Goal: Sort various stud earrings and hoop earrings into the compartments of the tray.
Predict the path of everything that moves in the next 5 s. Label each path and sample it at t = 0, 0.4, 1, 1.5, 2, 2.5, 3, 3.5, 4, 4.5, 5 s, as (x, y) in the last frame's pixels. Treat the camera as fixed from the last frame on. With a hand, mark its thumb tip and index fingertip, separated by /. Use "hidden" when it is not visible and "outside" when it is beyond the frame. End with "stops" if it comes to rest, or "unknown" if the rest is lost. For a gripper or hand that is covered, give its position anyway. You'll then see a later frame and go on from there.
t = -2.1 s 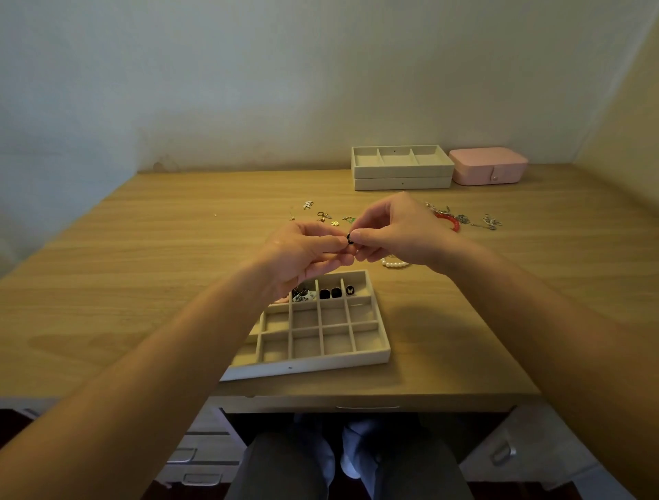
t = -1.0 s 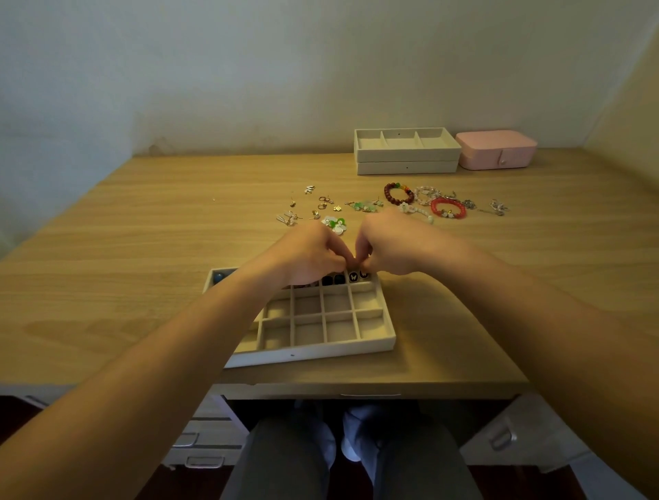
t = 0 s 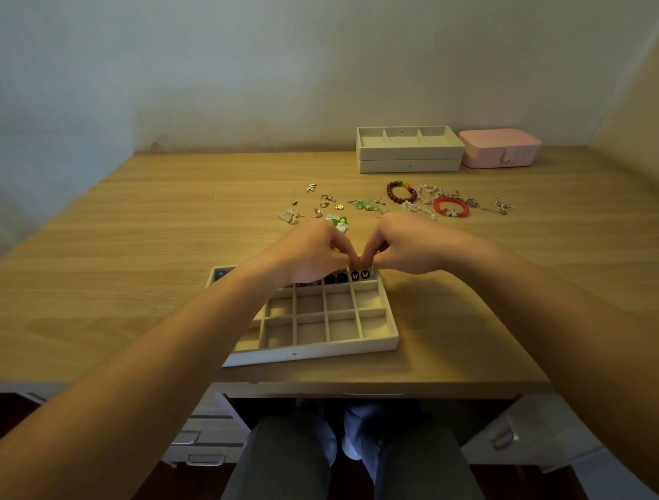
pink flower and bow earring: hidden (322, 231) (322, 231) (316, 230) (320, 220) (317, 208) (310, 212) (310, 221) (264, 238) (271, 278) (292, 291)
left hand: (350, 256)/(365, 265) (326, 255)/(333, 258) (320, 218)/(322, 219) (304, 190)/(307, 193) (302, 203)/(307, 201) (319, 209)/(315, 204) (315, 208)/(314, 200) (309, 221)/(311, 217) (232, 256)/(242, 244) (266, 281)/(260, 261) (290, 274)/(283, 256)
right hand: (370, 255)/(354, 265) (359, 246)/(353, 252) (344, 217)/(337, 220) (315, 234)/(314, 230) (316, 215)/(317, 218) (318, 203)/(318, 205) (323, 202)/(322, 201) (317, 211)/(313, 209) (272, 228)/(266, 227) (280, 269)/(272, 269) (298, 286)/(289, 282)

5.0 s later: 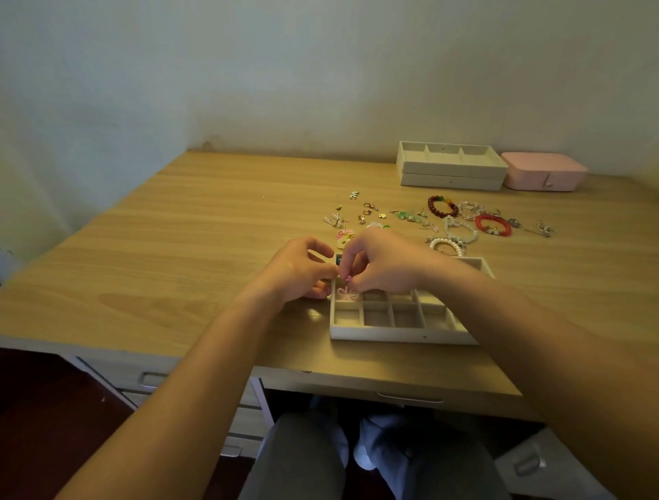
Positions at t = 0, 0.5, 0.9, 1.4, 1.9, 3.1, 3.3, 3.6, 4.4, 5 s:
pink flower and bow earring: (344, 234) (344, 234) (344, 234) (344, 234) (344, 234) (348, 228) (345, 231) (335, 225) (347, 209) (348, 209)
left hand: (338, 274)/(331, 256) (332, 278)/(332, 260) (348, 288)/(334, 259) (352, 295)/(336, 259) (338, 277)/(337, 265) (346, 226)/(345, 225) (344, 227)/(344, 227) (333, 213)/(335, 217) (339, 212)/(339, 206) (342, 207)/(340, 196)
right hand: (348, 286)/(340, 281) (339, 285)/(336, 285) (339, 282)/(337, 285) (346, 283)/(345, 283) (360, 261)/(347, 270) (350, 227)/(345, 219) (346, 232)/(341, 228) (359, 220)/(347, 218) (347, 213)/(343, 210) (352, 209)/(349, 204)

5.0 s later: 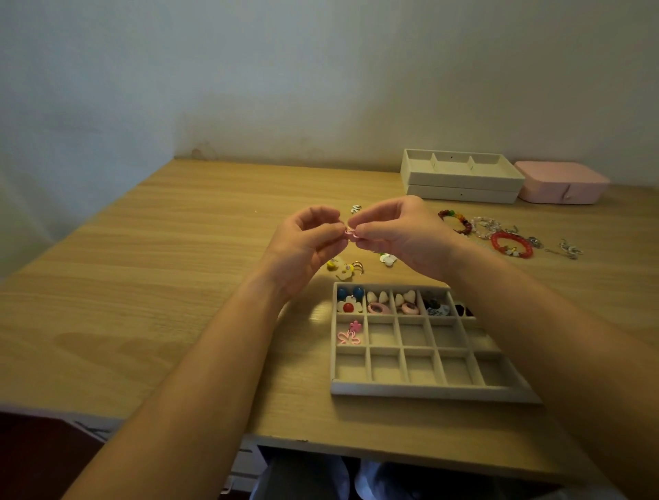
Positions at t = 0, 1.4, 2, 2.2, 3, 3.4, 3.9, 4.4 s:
pink flower and bow earring: (350, 233) (352, 291) (351, 326) (346, 328) (349, 328) (351, 327) hidden hidden
left hand: (343, 230)/(340, 217) (340, 291)/(342, 279) (341, 308)/(346, 306) (337, 309)/(342, 301) (346, 306)/(353, 271) (345, 306)/(359, 263) (352, 321)/(342, 322) (341, 331)/(337, 331)
right hand: (355, 233)/(351, 226) (351, 287)/(350, 268) (352, 321)/(351, 304) (348, 321)/(351, 302) (370, 289)/(353, 295) (364, 301)/(349, 310) (363, 310)/(347, 328) (369, 325)/(356, 342)

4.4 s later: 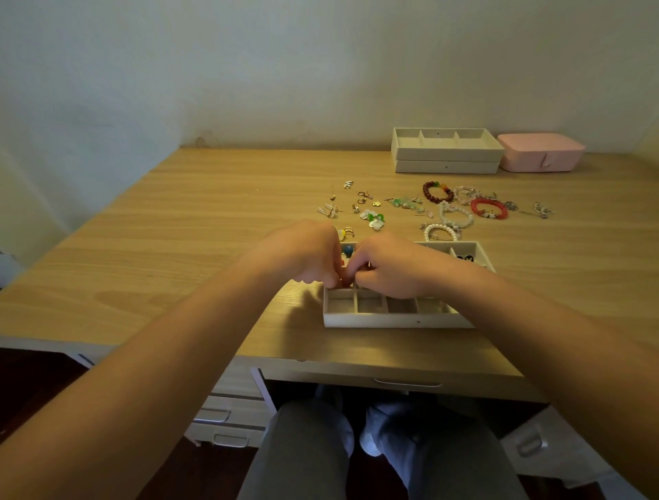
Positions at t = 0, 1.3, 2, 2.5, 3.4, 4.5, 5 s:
yellow bead flower earring: (337, 235) (337, 235) (337, 235) (337, 235) (337, 235) (337, 235) (342, 222)
left hand: (333, 281)/(330, 282) (334, 265)/(328, 274) (322, 262)/(334, 257) (324, 264)/(334, 256) (343, 270)/(333, 259) (340, 259)/(338, 246) (344, 233)/(343, 223)
right hand: (356, 273)/(346, 289) (333, 267)/(332, 269) (337, 265)/(333, 280) (330, 266)/(329, 272) (353, 261)/(335, 271) (378, 246)/(374, 253) (362, 216)/(347, 217)

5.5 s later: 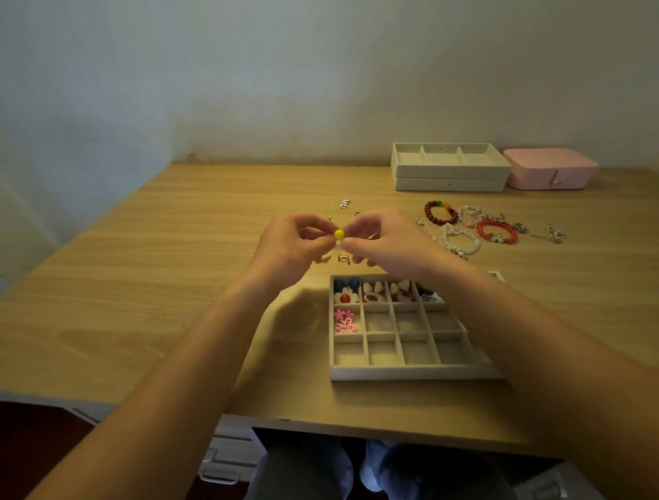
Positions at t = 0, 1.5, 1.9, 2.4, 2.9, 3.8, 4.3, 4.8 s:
yellow bead flower earring: (340, 238) (376, 315) (379, 318) (376, 315) (377, 317) (377, 317) (377, 317) (380, 322)
yellow bead flower earring: (321, 257) (321, 257) (321, 257) (320, 254) (319, 252) (345, 246) (364, 293) (366, 305)
left hand: (334, 238)/(338, 231) (373, 301)/(376, 299) (369, 300)/(374, 300) (360, 285)/(364, 286) (328, 256)/(324, 235) (353, 251)/(346, 245) (358, 294)/(359, 287) (361, 302)/(365, 295)
right hand: (338, 236)/(336, 234) (372, 312)/(372, 306) (378, 308)/(376, 303) (370, 298)/(369, 299) (350, 232)/(346, 237) (344, 247)/(348, 238) (373, 310)/(370, 303) (376, 312)/(376, 312)

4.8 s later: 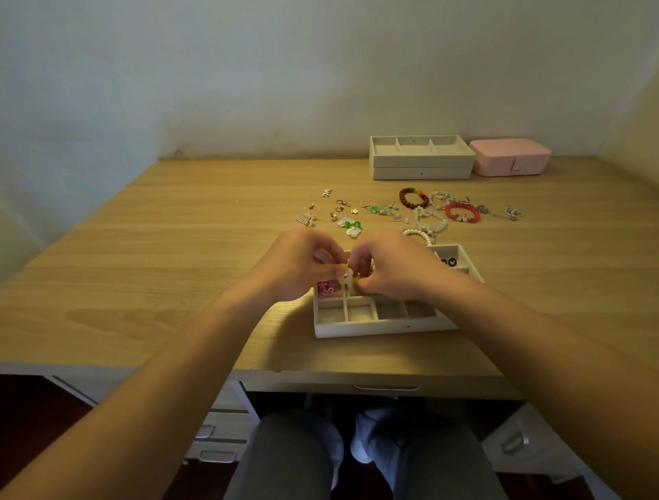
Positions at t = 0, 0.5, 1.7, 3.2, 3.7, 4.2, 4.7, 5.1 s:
yellow bead flower earring: (346, 275) (352, 283) stops
left hand: (341, 273)/(345, 266) (351, 277)/(352, 272) (352, 285)/(360, 278) (348, 282)/(352, 279) (348, 274)/(349, 276) (355, 286)/(345, 278) (355, 282)/(349, 278) (339, 256)/(339, 259)
right hand: (355, 282)/(354, 279) (357, 281)/(353, 279) (366, 281)/(355, 281) (359, 274)/(353, 280) (359, 271)/(350, 277) (358, 271)/(358, 270) (357, 272)/(352, 279) (364, 257)/(358, 262)

